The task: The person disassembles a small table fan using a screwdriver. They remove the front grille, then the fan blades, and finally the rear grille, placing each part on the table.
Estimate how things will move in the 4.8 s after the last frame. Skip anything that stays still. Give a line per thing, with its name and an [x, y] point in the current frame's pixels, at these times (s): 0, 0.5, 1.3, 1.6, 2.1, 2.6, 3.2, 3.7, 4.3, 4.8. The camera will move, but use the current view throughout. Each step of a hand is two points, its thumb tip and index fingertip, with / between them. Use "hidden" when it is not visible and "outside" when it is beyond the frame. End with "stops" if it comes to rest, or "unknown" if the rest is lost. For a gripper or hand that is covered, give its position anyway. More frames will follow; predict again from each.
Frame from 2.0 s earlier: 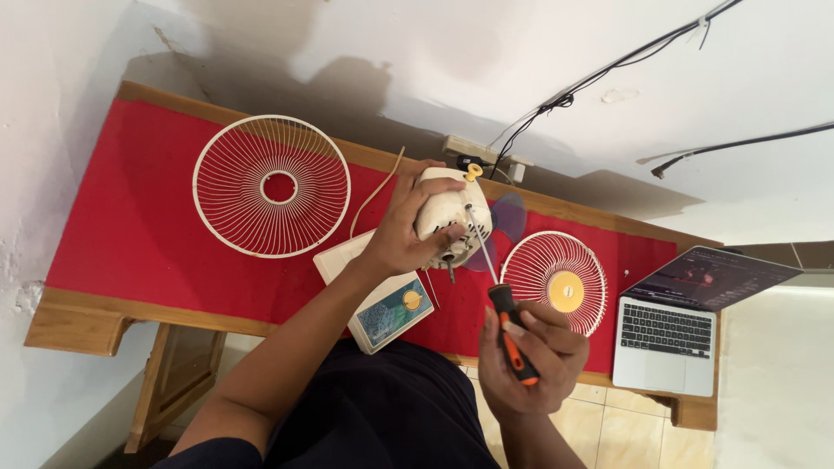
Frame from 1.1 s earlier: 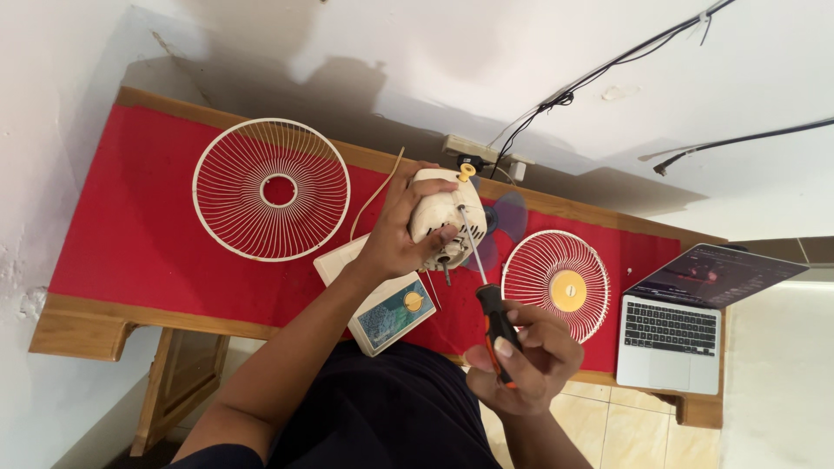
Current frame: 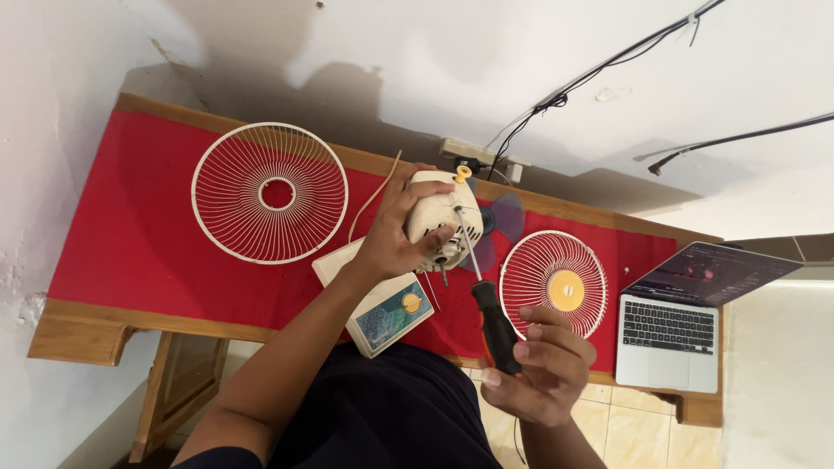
black and orange screwdriver: [487, 302] [495, 296] [488, 299] [494, 296] [494, 295] [500, 290] [501, 286] [504, 285] [571, 297] [493, 222]
right hand: [477, 358]/[490, 379] [490, 344]/[505, 368] [497, 343]/[505, 367] [505, 345]/[509, 373] [498, 344]/[510, 368] [519, 335]/[529, 356] [513, 342]/[525, 351] [514, 328]/[532, 340] [575, 310]/[605, 296] [448, 211]/[474, 193]

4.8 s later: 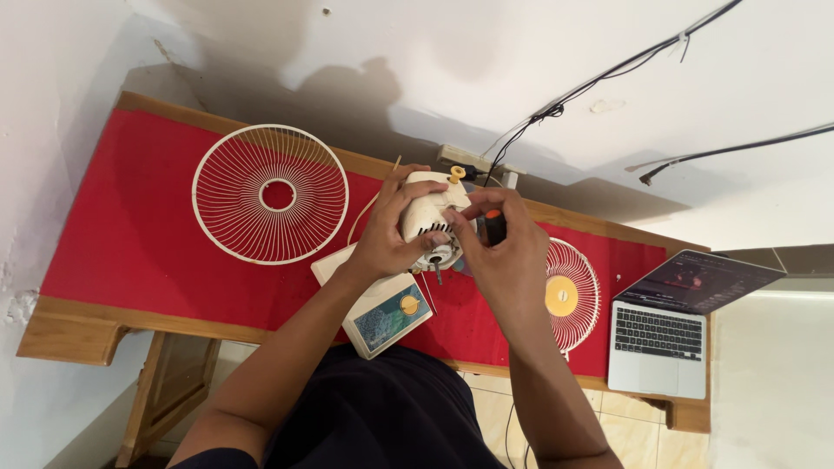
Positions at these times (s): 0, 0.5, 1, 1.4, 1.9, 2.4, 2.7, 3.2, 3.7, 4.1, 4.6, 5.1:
black and orange screwdriver: [494, 225] [486, 211] [493, 211] [488, 210] [488, 214] [484, 212] [491, 214] [491, 223] [493, 223] [496, 217] [489, 217] [504, 221]
right hand: [450, 214]/[475, 196] [450, 209]/[481, 187] [452, 215]/[482, 183] [451, 211]/[483, 180] [453, 212]/[484, 185] [452, 208]/[486, 186] [454, 207]/[489, 185] [458, 212]/[493, 195] stops

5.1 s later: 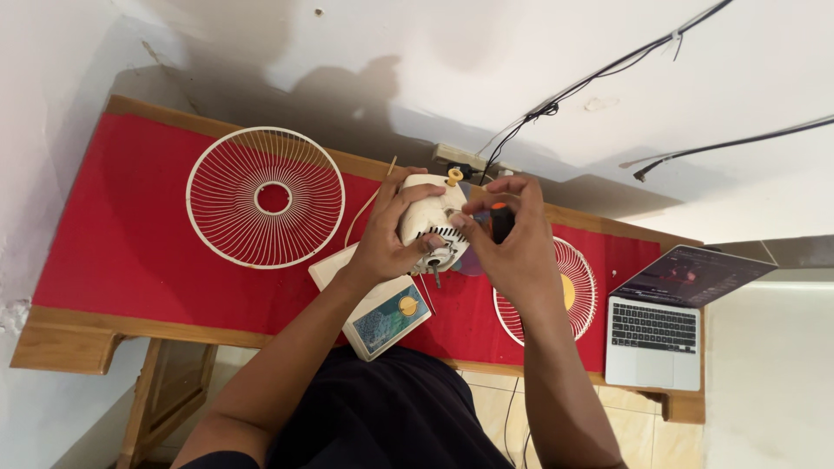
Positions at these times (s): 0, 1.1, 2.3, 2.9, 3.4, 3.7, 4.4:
black and orange screwdriver: [502, 220] [484, 222] [485, 218] [483, 206] [477, 210] [483, 211] [533, 249]
left hand: [446, 245]/[443, 193] [450, 246]/[445, 193] [446, 244]/[442, 191] [442, 241]/[436, 190] [440, 241]/[436, 189] [442, 243]/[436, 189] [420, 232]/[418, 183]
right hand: [454, 218]/[492, 189] [452, 213]/[490, 198] [449, 215]/[486, 194] [449, 214]/[473, 184] [444, 208]/[477, 185] [441, 212]/[480, 184] [497, 235]/[531, 232]

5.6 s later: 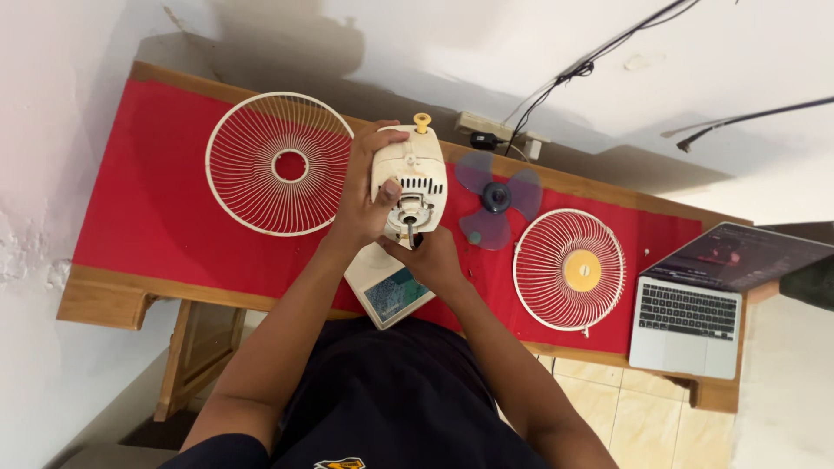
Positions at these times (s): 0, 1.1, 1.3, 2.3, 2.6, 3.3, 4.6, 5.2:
cream table fan body: [405, 218] [400, 243] [386, 239] stops
black and orange screwdriver: [417, 240] [464, 241] [473, 241] [479, 240] [478, 242] [480, 256] [463, 238] [447, 201]
left hand: [395, 184]/[402, 136] [380, 180]/[414, 168] [364, 177]/[400, 165] [382, 175]/[387, 163] [392, 175]/[383, 158] [409, 175]/[391, 151] [397, 166]/[392, 150] [394, 168]/[398, 163]
right hand: [382, 242]/[395, 229] [391, 262]/[410, 248] [439, 239]/[463, 249] [493, 248]/[515, 241] [489, 248]/[514, 241] [494, 256]/[506, 258] [469, 235]/[484, 236] [432, 203]/[457, 185]

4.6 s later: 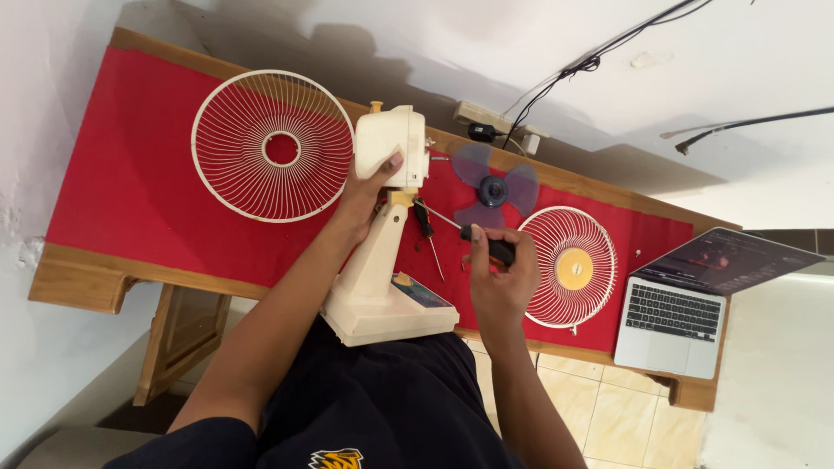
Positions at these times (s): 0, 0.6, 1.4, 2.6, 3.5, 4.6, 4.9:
cream table fan body: [390, 227] [384, 229] [388, 232] [366, 238] [370, 238] stops
black and orange screwdriver: [469, 234] [454, 196] [459, 199] [426, 203] [430, 194] stops
left hand: [403, 157]/[398, 140] [400, 159]/[403, 154] [396, 179]/[377, 220] [409, 250]/[409, 163] [410, 248]/[410, 161] [410, 248]/[413, 168] [411, 238]/[409, 195]
right hand: [475, 232]/[491, 234] [439, 197]/[466, 180] [452, 195]/[467, 189] [439, 209]/[438, 192] [436, 199]/[435, 184] [434, 188]/[440, 176] [432, 189]/[435, 173]

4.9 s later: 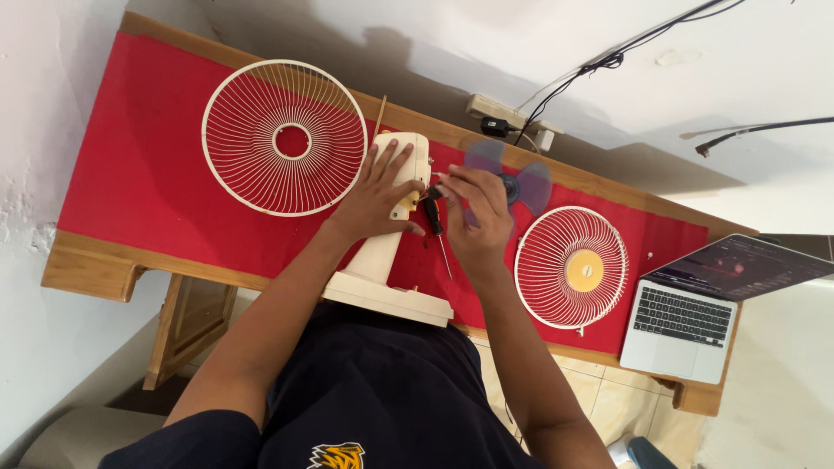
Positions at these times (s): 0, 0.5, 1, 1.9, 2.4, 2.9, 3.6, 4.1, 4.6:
cream table fan body: [386, 238] [384, 239] [386, 240] [413, 247] stops
black and orange screwdriver: [440, 190] [449, 188] [499, 207] [488, 298] [508, 249] [498, 250] [504, 280] [488, 312] [488, 312]
left hand: [421, 234]/[420, 191] [418, 211]/[414, 202] [423, 209]/[414, 191] [447, 243]/[453, 237] [440, 223]/[448, 205] [399, 179]/[394, 174] [415, 223]/[396, 130] [414, 214]/[400, 135] [419, 216]/[406, 133]
right hand: [445, 187]/[450, 172] [451, 191]/[457, 169] [495, 192]/[501, 181] [456, 242]/[444, 246] [473, 238]/[472, 237] [472, 241]/[479, 233] [485, 256]/[507, 239] [430, 169]/[441, 157] [437, 157]/[434, 149]

